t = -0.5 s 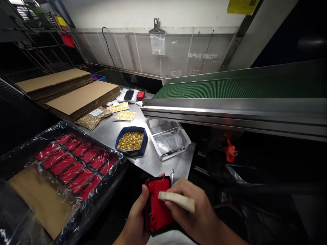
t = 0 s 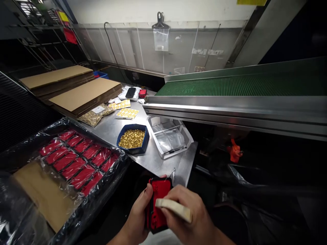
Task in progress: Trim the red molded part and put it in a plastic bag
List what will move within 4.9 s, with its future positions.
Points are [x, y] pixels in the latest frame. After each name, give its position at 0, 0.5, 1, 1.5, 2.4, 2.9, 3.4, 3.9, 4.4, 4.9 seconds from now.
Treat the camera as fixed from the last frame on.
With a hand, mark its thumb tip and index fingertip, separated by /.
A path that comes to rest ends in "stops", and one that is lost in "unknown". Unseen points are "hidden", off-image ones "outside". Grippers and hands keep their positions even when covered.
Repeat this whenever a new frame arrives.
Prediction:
red and black molded part: [160, 203] [151, 201] [150, 192] [154, 203] [150, 200] [147, 202] [148, 195] [148, 198] [148, 197] [152, 212]
beige half-round pad: [174, 208] [188, 163] [181, 159] stops
small metal clippers: [173, 175] [173, 175] [173, 175] [173, 175] [169, 170] [172, 173] [172, 195] [172, 202] [174, 204] [180, 194]
left hand: [152, 181]/[163, 177] [136, 176]/[164, 177] [155, 222]/[157, 176] [162, 227]/[163, 181] [162, 223]/[154, 178] [157, 209]/[151, 178] [159, 205]/[151, 177] [161, 205]/[154, 178] [162, 207]/[152, 176] [158, 219]/[150, 179]
right hand: [165, 203]/[164, 200] [185, 161]/[191, 158] [174, 169]/[172, 165] [163, 202]/[162, 182] [170, 171]/[170, 170] [175, 175]/[173, 171] [176, 205]/[178, 185] [176, 214]/[175, 197] [182, 212]/[179, 197] [186, 203]/[184, 187]

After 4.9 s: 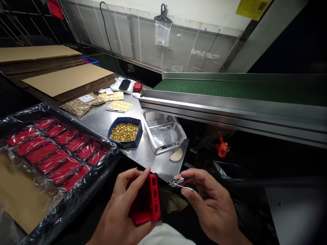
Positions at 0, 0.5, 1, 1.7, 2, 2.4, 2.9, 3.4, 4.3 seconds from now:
red and black molded part: [149, 202] [152, 216] [152, 218] [152, 216] [152, 214] [151, 215] [149, 216] [150, 217] [144, 222]
small metal clippers: [179, 184] [178, 188] [183, 184] [174, 194] [175, 192] [173, 194] [176, 191] [175, 193] [186, 168]
left hand: [154, 209]/[149, 170] [150, 221]/[158, 184] [148, 223]/[159, 187] [147, 224]/[161, 186] [146, 223]/[160, 184] [146, 222]/[160, 186] [155, 229]/[157, 187] [155, 225]/[157, 188] [144, 213]/[144, 209]
right hand: [183, 192]/[183, 177] [182, 195]/[181, 180] [187, 191]/[185, 178] [183, 203]/[178, 192] [184, 200]/[181, 186] [181, 202]/[177, 190] [182, 194]/[180, 183] [181, 197]/[179, 187] [185, 176]/[185, 171]

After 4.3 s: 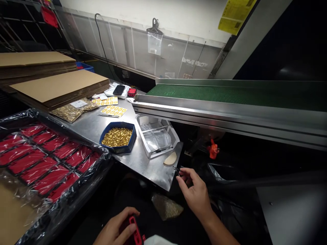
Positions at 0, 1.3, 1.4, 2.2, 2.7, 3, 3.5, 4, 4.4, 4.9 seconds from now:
red and black molded part: [135, 232] [138, 234] [139, 235] [142, 240] [145, 242] [145, 231] [165, 205] [166, 211] [166, 213] [166, 206]
small metal clippers: [178, 171] [137, 210] [137, 210] [142, 210] [142, 208] [147, 243] [177, 181] [173, 184] [172, 181] [181, 180]
left hand: [136, 222]/[136, 218] [126, 190]/[147, 190] [127, 189]/[148, 190] [132, 188]/[152, 190] [135, 190]/[156, 198] [133, 188]/[154, 193] [141, 185]/[141, 184] [157, 211]/[160, 194] [166, 231]/[163, 197] [160, 225]/[154, 198]
right hand: [178, 180]/[178, 175] [140, 220]/[138, 212] [141, 220]/[139, 213] [148, 218]/[142, 207] [154, 213]/[145, 205] outside/[152, 228] [182, 179]/[174, 186] [178, 181]/[172, 190] [177, 178]/[172, 188] [187, 181]/[179, 186]

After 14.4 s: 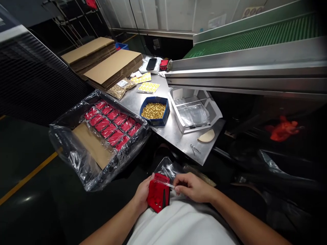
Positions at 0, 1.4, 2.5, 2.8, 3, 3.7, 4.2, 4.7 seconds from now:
red and black molded part: [159, 193] [174, 177] [164, 176] [167, 177] [167, 177] [169, 178] [175, 181] [176, 183]
small clear plastic bag: [167, 171] [176, 171] [170, 183] [171, 187] [169, 188] [170, 188] [175, 189] [175, 192]
left hand: [156, 174]/[159, 178] [163, 160]/[169, 162] [161, 159]/[162, 163] unknown
right hand: [177, 189]/[176, 191] [184, 182]/[181, 182] [188, 184]/[172, 165] [177, 181]/[171, 170] [174, 179]/[173, 174] [175, 177]/[178, 180] [182, 168]/[183, 184] [184, 167]/[183, 189]

